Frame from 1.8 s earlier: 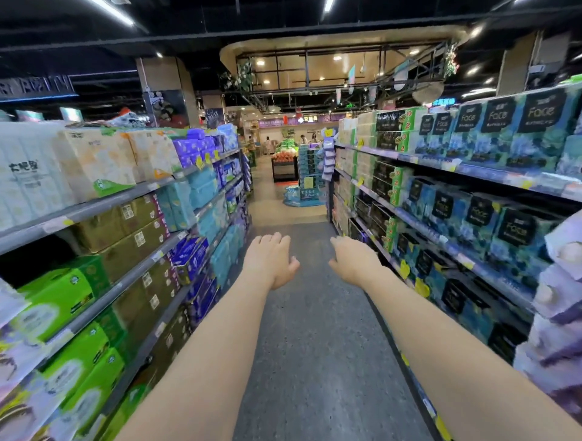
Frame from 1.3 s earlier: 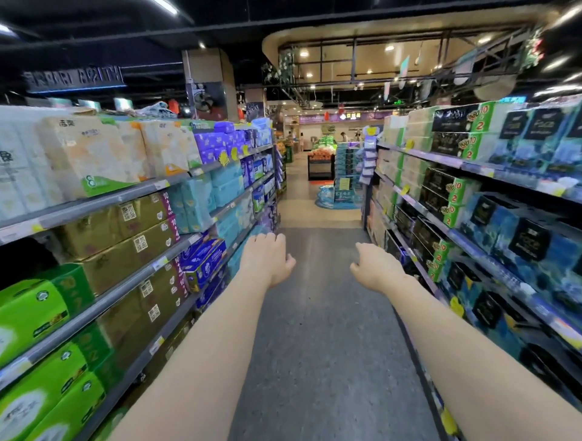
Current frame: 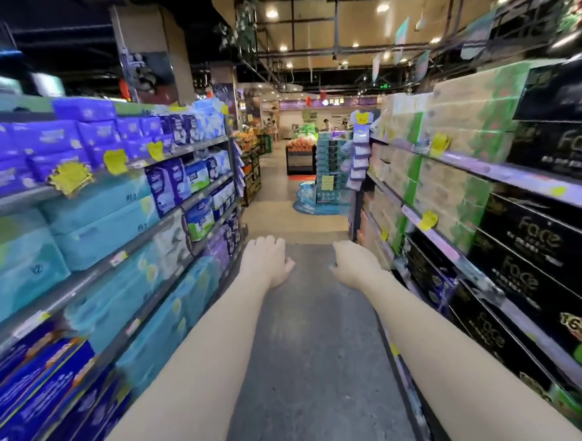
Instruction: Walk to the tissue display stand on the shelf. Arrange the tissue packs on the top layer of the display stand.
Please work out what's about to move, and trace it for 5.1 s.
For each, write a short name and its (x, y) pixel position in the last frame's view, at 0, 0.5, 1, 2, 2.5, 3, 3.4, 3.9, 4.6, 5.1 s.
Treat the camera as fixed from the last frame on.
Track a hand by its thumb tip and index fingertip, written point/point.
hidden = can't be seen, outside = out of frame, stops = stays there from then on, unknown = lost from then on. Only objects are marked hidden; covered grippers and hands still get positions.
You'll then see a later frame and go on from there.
left hand: (288, 257)/(278, 250) (272, 200)/(266, 199) (290, 179)/(286, 178) (295, 153)/(293, 152) (308, 145)/(307, 144) (320, 145)/(319, 144) (329, 146)/(330, 146) (340, 144)/(342, 143) (346, 146)/(352, 142) (346, 147)/(352, 143)
right hand: (331, 263)/(337, 252) (305, 200)/(311, 198) (311, 181)/(314, 180) (310, 155)/(311, 154) (319, 146)/(321, 145) (330, 146)/(332, 145) (339, 145)/(343, 144) (343, 146)/(351, 142) stops

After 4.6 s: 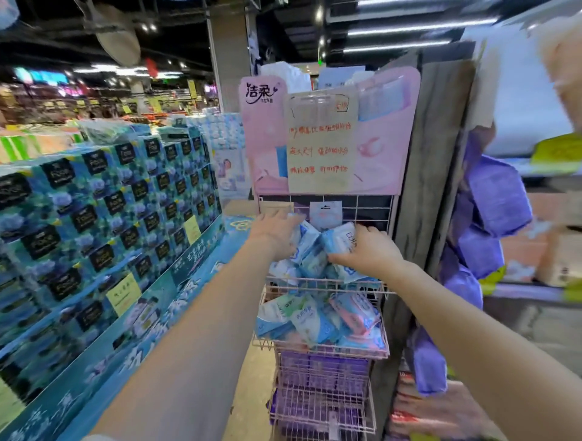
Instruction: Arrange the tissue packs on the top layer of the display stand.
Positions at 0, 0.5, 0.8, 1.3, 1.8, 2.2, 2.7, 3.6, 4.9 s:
blue EDI wipes pack: (341, 246) (339, 242) (343, 230) (359, 210) (358, 225) (351, 224) (351, 221) (341, 222) (318, 215)
blue EDI wipes pack: (305, 238) (303, 237) (300, 231) (323, 221) (324, 230) (320, 231) (317, 226) (309, 227) (333, 243)
green wipes pack: hidden hidden (354, 268) (354, 268) (354, 268) (354, 268) (354, 268) (354, 268) (354, 256)
left hand: (294, 246)/(301, 214) (300, 250)/(295, 217) (306, 242)/(288, 219) (329, 207)/(315, 223) (354, 222)/(309, 218) (355, 227)/(334, 226) (357, 217)/(308, 214) (316, 215)/(313, 218) (335, 208)/(309, 209)
right hand: (326, 256)/(356, 234) (330, 262)/(350, 237) (339, 251)/(351, 229) (345, 222)/(362, 204) (343, 238)/(368, 218) (346, 245)/(372, 205) (352, 232)/(365, 204) (344, 236)/(352, 205) (365, 252)/(370, 229)

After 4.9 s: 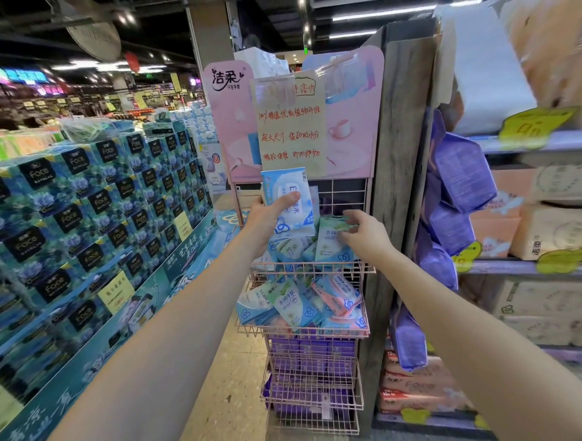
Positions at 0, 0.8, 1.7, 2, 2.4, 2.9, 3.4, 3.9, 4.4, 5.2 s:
blue EDI wipes pack: (287, 200) (266, 205) (248, 217) (248, 217) (247, 217) stops
green wipes pack: (334, 241) (329, 235) (295, 233) (292, 233) (279, 228) (282, 228) (278, 225) (265, 217) (262, 206) (253, 228)
green wipes pack: (293, 251) (293, 251) (293, 251) (293, 251) (293, 251) (293, 251) (279, 241) (278, 240) (299, 188) (301, 205)
green wipes pack: hidden hidden (342, 231) (342, 231) (342, 231) (342, 231) (342, 231) (342, 231) (342, 231) (335, 244)
left hand: (303, 192)/(282, 196) (276, 197)/(261, 198) (255, 211)/(240, 211) (255, 213)/(239, 212) (255, 213)/(240, 213) (255, 211)/(239, 212) (252, 211)/(238, 212) (249, 215)/(234, 214) (248, 213)/(238, 214) (249, 214)/(239, 216)
right hand: (339, 235)/(344, 213) (330, 248)/(342, 235) (307, 244)/(318, 224) (303, 243)/(317, 223) (296, 240)/(301, 217) (296, 240)/(304, 217) (289, 238)/(290, 229) (286, 233)/(287, 220) (299, 219)/(296, 205) (349, 223)/(364, 223)

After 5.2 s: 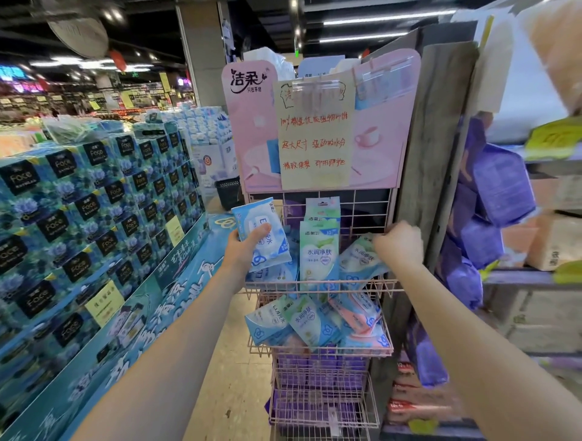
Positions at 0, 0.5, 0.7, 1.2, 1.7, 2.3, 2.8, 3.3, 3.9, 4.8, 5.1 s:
green wipes pack: (361, 259) (356, 253) (363, 242) (322, 236) (322, 248) (316, 251) (320, 254) stops
pink wipes pack: (323, 207) (323, 207) (323, 207) (323, 207) (323, 207) (323, 207) (319, 207) (347, 188) (305, 197) (361, 249) (367, 245)
green wipes pack: hidden hidden hidden hidden hidden hidden hidden (353, 225) (326, 215) (325, 210) (325, 210)
right hand: (374, 237)/(389, 236) (358, 249)/(369, 235) (371, 233)/(379, 216) (335, 231)/(335, 217) (339, 246)/(329, 226) (330, 251)/(325, 233) (330, 214)/(330, 214) (356, 194)/(360, 189) (313, 200)/(316, 192) (378, 242)/(383, 244) (389, 235)/(395, 240)

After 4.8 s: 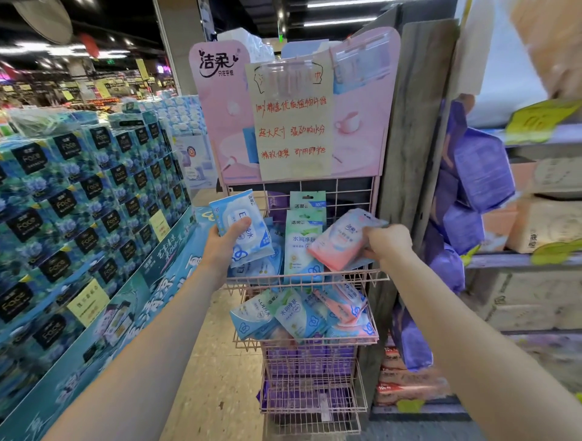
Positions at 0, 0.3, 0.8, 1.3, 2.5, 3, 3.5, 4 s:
pink wipes pack: (362, 260) (363, 256) (365, 253) (366, 250) (368, 225) (379, 201) (341, 241) (340, 243)
right hand: (361, 231)/(367, 233) (372, 224)/(378, 229) (352, 227)/(351, 229) (369, 244)/(364, 232) (370, 217)/(365, 211) (389, 206)/(392, 196) (354, 229)/(362, 212) (343, 253)/(358, 222)

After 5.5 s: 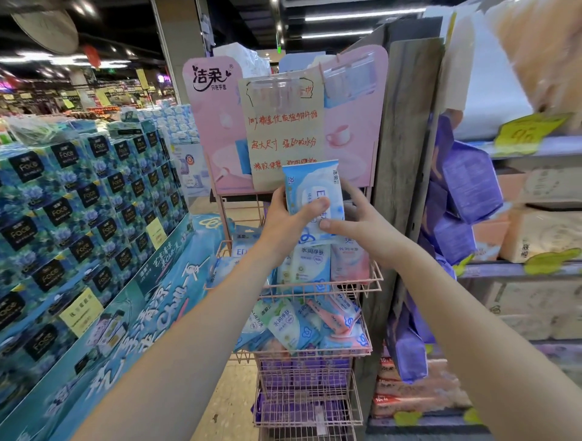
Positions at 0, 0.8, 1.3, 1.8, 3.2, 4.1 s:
blue EDI wipes pack: (315, 200) (345, 219) (338, 236) (348, 225) (333, 237) (333, 243)
green wipes pack: (307, 266) (307, 266) (310, 248) (309, 232) (301, 254) (301, 254)
blue EDI wipes pack: (246, 253) hidden hidden hidden (260, 253) (265, 255)
left hand: (328, 205)/(305, 191) (308, 244)/(272, 243) (315, 256)/(284, 235) (305, 242)/(281, 221) (258, 227)/(263, 223) (278, 258)/(265, 253)
right hand: (320, 227)/(329, 180) (336, 236)/(348, 204) (334, 256)/(356, 202) (341, 247)/(351, 203) (329, 256)/(335, 213) (327, 261)/(334, 215)

